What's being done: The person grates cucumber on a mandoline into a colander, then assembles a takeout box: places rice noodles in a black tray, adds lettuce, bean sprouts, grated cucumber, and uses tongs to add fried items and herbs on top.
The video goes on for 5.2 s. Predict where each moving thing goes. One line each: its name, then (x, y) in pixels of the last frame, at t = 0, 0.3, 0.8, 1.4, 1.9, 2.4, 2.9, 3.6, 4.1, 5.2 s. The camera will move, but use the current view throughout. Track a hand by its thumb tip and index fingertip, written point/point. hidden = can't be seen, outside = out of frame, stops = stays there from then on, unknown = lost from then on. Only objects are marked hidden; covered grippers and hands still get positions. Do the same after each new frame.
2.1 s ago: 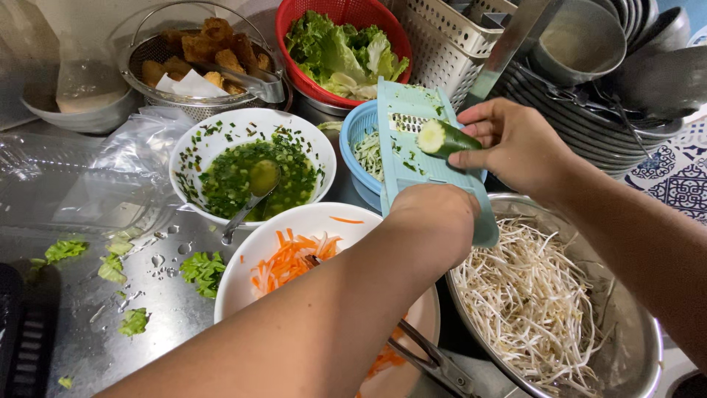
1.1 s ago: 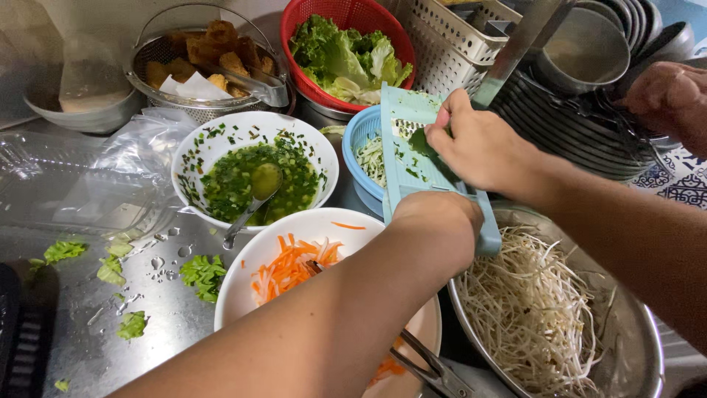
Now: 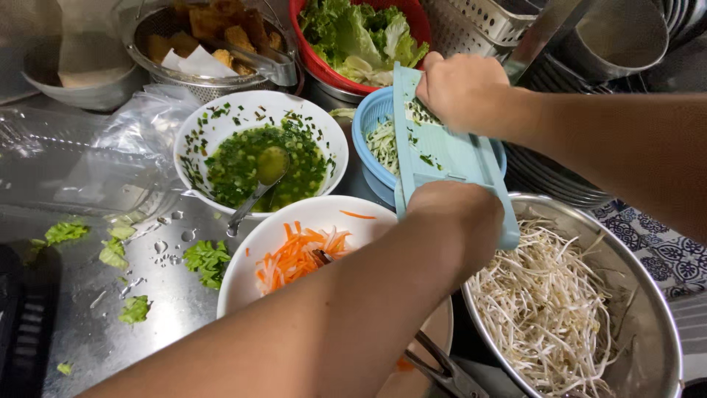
light blue mandoline grater: (445, 153) (434, 156) (440, 155) (421, 140) (437, 130) (433, 144) (436, 147) stops
cucumber piece: (435, 140) (435, 143) hidden hidden (436, 89) (482, 87) (460, 125) (441, 92) (437, 93) (451, 115)
left hand: (459, 254)/(466, 247) (469, 242)/(474, 236) (467, 239)/(472, 237) (438, 215)/(448, 204) (457, 216)/(462, 205) (437, 233)/(449, 220) (444, 235)/(456, 220) (448, 240)/(459, 232) (460, 238)/(464, 230) (466, 235)/(470, 231)
right hand: (426, 81)/(446, 81) (441, 121)/(461, 118) (429, 106)/(451, 99) (419, 103)/(434, 99) (421, 49)/(445, 62) (500, 70)/(493, 100) (457, 135)/(475, 119) (448, 108)/(461, 95) (433, 107)/(448, 90) (455, 122)/(471, 112)

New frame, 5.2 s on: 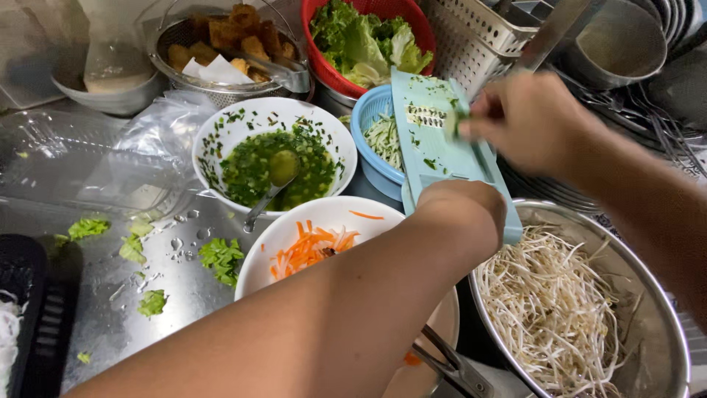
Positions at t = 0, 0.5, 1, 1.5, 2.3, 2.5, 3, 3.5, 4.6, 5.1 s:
light blue mandoline grater: (444, 153) (441, 154) (442, 156) (444, 154) (442, 155) (447, 152) (455, 163) (440, 153) (420, 38) (522, 68)
cucumber piece: (457, 122) (457, 141) (454, 128) (443, 112) (449, 126) (436, 92) (439, 95) (562, 84) hidden hidden
left hand: (471, 239)/(476, 236) (471, 241)/(473, 236) (471, 244)/(475, 240) (467, 244)/(476, 237) (470, 240)/(476, 232) (466, 240)/(472, 235) (483, 257)/(482, 251) (445, 245)/(457, 229) (418, 13)/(399, 14) (532, 41)/(512, 54)
right hand: (461, 129)/(477, 119) (461, 140)/(478, 132) (457, 132)/(473, 126) (446, 119)/(463, 114) (451, 133)/(464, 124) (432, 97)/(447, 86) (442, 96)/(458, 92) (591, 94)/(537, 107) (623, 172)/(595, 170) (603, 205)/(578, 202)

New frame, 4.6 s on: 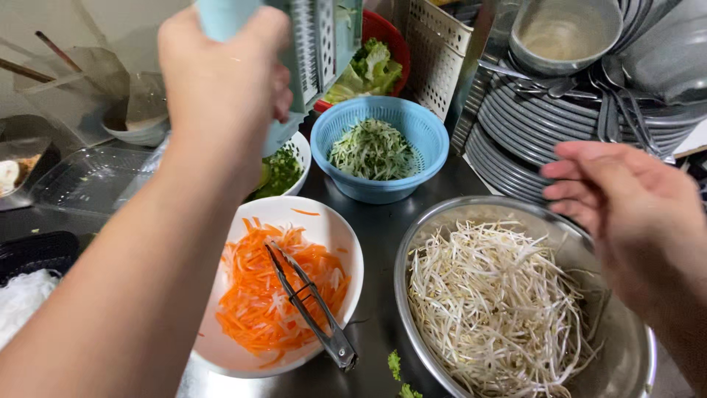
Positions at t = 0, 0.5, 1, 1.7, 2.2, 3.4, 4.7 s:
light blue mandoline grater: (309, 50) (433, 61) (451, 77) (442, 99) (443, 116) stops
black takeout tray with rice noodles: (28, 290) (28, 290) (28, 290) (28, 290) (28, 290) (42, 279) (405, 287)
left hand: (284, 31)/(275, 34) (421, 36)/(413, 50) (504, 94)/(459, 65) (471, 136)/(429, 120) (300, 121)/(304, 123) outside/(25, 226) (315, 228)/(383, 218)
right hand: (592, 156)/(566, 157) (585, 196)/(562, 195) (543, 210)/(524, 205) (508, 170)/(495, 166) (431, 155)/(415, 143) (163, 289)/(170, 285) (492, 243)/(493, 209)

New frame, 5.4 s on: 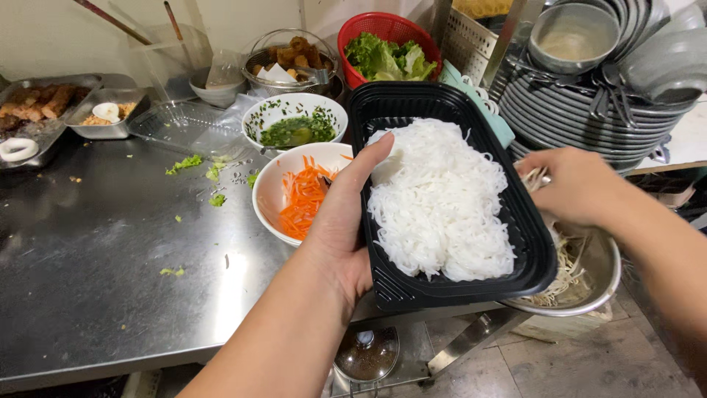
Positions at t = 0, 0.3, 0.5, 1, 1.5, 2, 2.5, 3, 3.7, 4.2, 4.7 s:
black takeout tray with rice noodles: (444, 197) (447, 200) (461, 205) (459, 211) (464, 221) (524, 255) (531, 247) (509, 222) (150, 231) (122, 230) (122, 230)
handful of bean sprouts: (535, 180) (546, 209) (552, 205) (568, 193) (626, 111) (509, 160) (140, 185) stops
left hand: (387, 137)/(431, 151) (392, 141)/(434, 157) (408, 145)/(449, 160) (408, 154)/(446, 170) (421, 161)/(460, 183) (475, 177)/(520, 198) (473, 171)/(526, 192) (435, 152)/(490, 165) (94, 195)/(164, 199) (130, 161)/(103, 159) (282, 116)/(286, 122)
right hand: (517, 202)/(523, 178) (532, 241)/(527, 196) (504, 255)/(493, 222) (557, 202)/(555, 187) (625, 117)/(629, 97) (508, 182)/(490, 161) (569, 146)/(557, 115) (538, 106)/(520, 81) (192, 136)/(194, 127) (196, 169)/(203, 161) (392, 59)/(395, 60)

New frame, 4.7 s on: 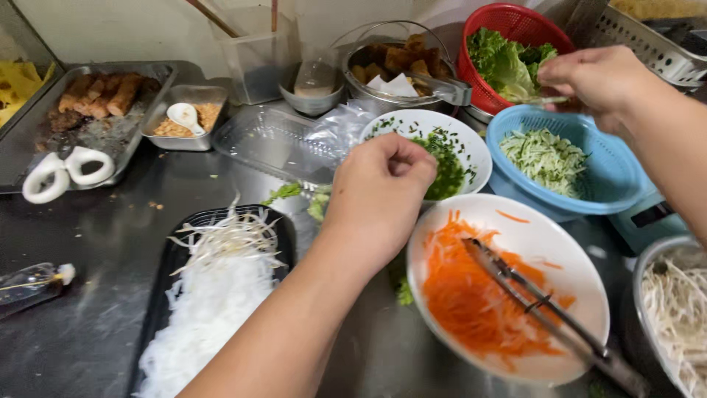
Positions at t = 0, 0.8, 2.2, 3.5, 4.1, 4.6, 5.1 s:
green lettuce leaf: hidden (570, 33) (193, 172) (72, 206) (83, 193) outside outside
white-handled kitchen scissors: (66, 168) (66, 168) (66, 168) (66, 168) (66, 168) (99, 125) (32, 116)
left hand: (427, 164)/(424, 167) (513, 81)/(510, 88) (152, 210)/(166, 202) (70, 173)/(87, 178) (68, 195)/(71, 189) outside outside
right hand: (532, 71)/(531, 71) (565, 9)/(561, 12) (111, 242)/(103, 128) (87, 191)/(85, 185) (65, 113)/(103, 108) (124, 128)/(134, 104) (95, 116)/(105, 99)

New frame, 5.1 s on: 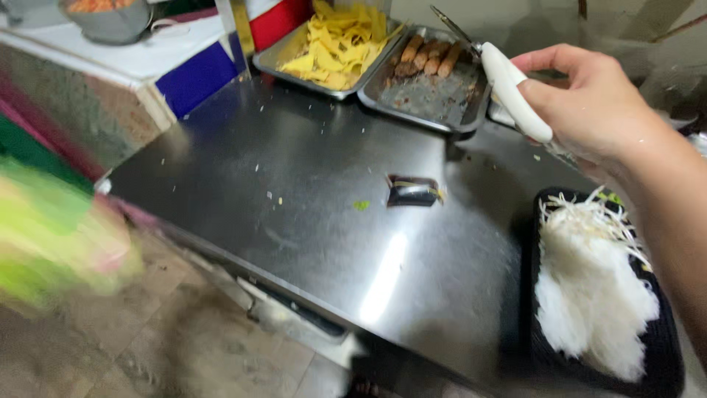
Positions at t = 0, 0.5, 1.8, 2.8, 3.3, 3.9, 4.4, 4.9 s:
green lettuce leaf: (50, 238) (350, 195) (579, 227) (538, 226) (539, 231) (538, 230) (548, 224) (550, 231)
white-handled kitchen scissors: (503, 80) (601, 148) (680, 359) (682, 391) (641, 366) (646, 347) (651, 361) (624, 349)
left hand: (116, 276)/(137, 263) (304, 174)/(305, 162) (565, 225)/(549, 215) (535, 219)/(522, 207) (529, 223)/(522, 216) (532, 224)/(530, 224) (536, 217)/(531, 210) (541, 228)/(531, 218)
right hand: (514, 91)/(509, 75) (600, 170)/(576, 156) outside/(628, 339) outside/(626, 358) (635, 314)/(597, 335) (663, 297)/(604, 339) (703, 306)/(609, 354) (651, 301)/(567, 335)

